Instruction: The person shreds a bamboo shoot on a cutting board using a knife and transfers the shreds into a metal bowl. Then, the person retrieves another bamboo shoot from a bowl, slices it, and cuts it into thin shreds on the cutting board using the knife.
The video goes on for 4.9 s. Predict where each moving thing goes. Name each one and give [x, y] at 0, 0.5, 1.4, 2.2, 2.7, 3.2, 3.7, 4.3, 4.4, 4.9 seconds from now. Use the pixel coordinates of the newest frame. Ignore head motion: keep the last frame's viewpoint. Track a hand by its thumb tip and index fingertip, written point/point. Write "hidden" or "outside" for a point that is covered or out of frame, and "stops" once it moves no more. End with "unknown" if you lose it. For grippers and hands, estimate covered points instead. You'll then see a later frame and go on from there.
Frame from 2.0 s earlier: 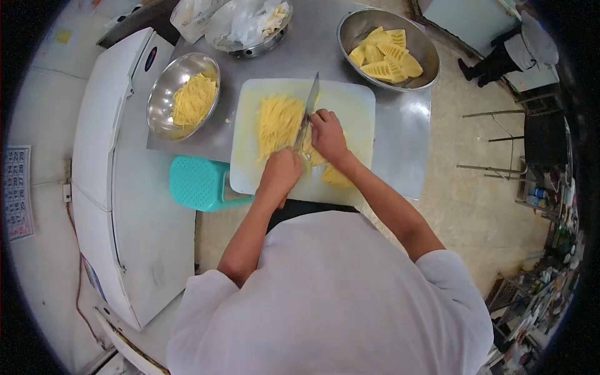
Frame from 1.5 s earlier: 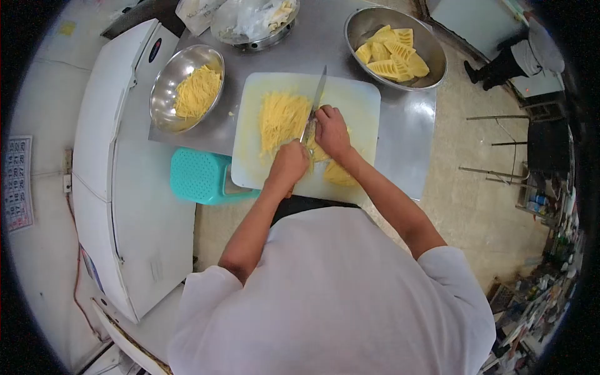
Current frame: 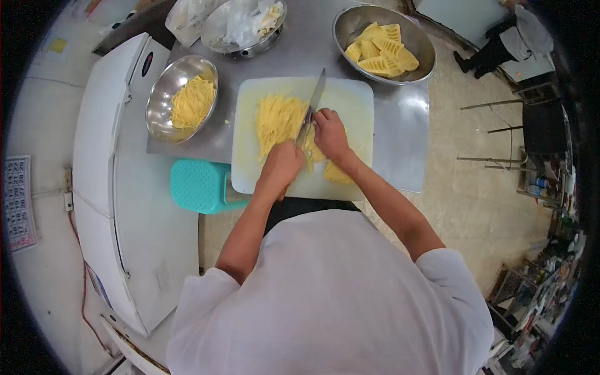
kitchen knife: [310, 112] [312, 109] [311, 114] [311, 119] [312, 119] [313, 118] [313, 123] [311, 133] stops
left hand: [300, 148]/[295, 153] [301, 141]/[295, 147] [297, 149]/[291, 158] [293, 155]/[289, 166] [293, 151]/[285, 162] [293, 158]/[287, 167] [290, 155]/[285, 158] [289, 160]/[285, 160] [286, 166]/[281, 166] [287, 168]/[282, 167]
right hand: [319, 125]/[316, 117] [319, 125]/[317, 118] [321, 127]/[318, 120] [321, 126]/[321, 120] [322, 126]/[321, 120] [322, 126]/[322, 119] [327, 131]/[327, 125] stops

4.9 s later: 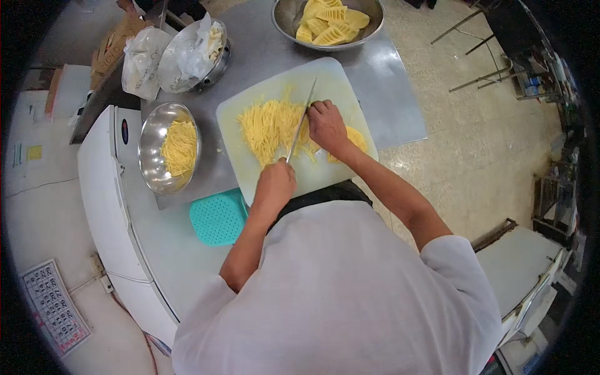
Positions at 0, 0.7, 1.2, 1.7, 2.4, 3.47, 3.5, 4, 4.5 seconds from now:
kitchen knife: [299, 128] [301, 125] [276, 117] [271, 125] [306, 123] stops
sliced yellow bamboo shoot: [320, 142] [322, 142] [332, 134] [336, 136] [332, 143] stops
left hand: [288, 168]/[284, 169] [292, 160]/[289, 165] [266, 152]/[265, 163] [263, 161]/[258, 169] [295, 156]/[291, 160] [296, 158]/[292, 161] stops
right hand: [313, 120]/[311, 113] [315, 119]/[312, 113] [315, 165]/[312, 157] [313, 131]/[307, 126] [318, 123]/[315, 117] stops

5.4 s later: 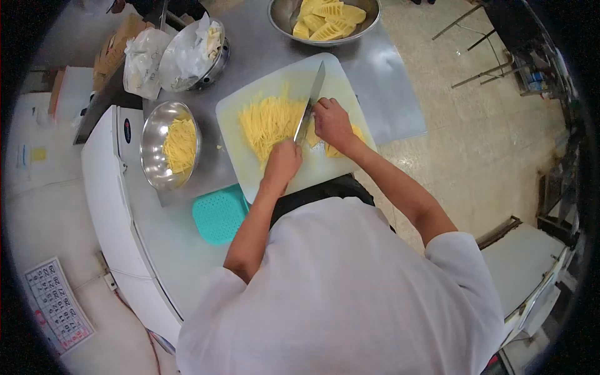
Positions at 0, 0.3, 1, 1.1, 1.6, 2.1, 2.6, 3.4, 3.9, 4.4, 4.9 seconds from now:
kitchen knife: [307, 112] [307, 114] [307, 120] [311, 115] [311, 117] [310, 120] [309, 114] [312, 124] [313, 123] [316, 118] [318, 115]
left hand: [297, 148]/[293, 154] [293, 149]/[289, 154] [296, 156]/[291, 161] [297, 151]/[293, 156] [299, 153]/[294, 157] [298, 155]/[293, 162] [295, 147]/[291, 149] [299, 161]/[295, 166] [301, 157]/[295, 163] [305, 154]/[301, 161] [307, 153]/[302, 159]

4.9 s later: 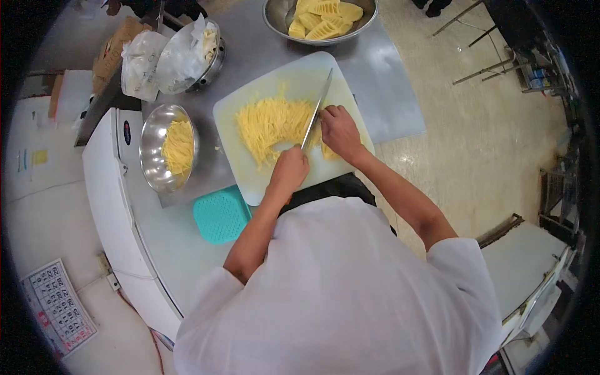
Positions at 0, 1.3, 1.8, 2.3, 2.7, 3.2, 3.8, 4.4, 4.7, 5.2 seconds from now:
kitchen knife: [314, 116] [314, 114] [317, 121] [321, 115] [318, 119] [318, 113] [321, 124] stops
left hand: [303, 154]/[299, 160] [301, 151]/[297, 156] [304, 157]/[299, 162] [308, 150]/[303, 155] [308, 156]/[305, 166] [305, 148]/[300, 154] [311, 161]/[307, 166] [319, 156]/[312, 163] [320, 161]/[316, 167] [323, 162]/[318, 168]
right hand: [325, 123]/[322, 116] [329, 122]/[328, 115] [328, 125]/[326, 117] [329, 127]/[329, 119] [328, 126]/[328, 117] [331, 123]/[330, 116] [332, 127]/[330, 117] stops

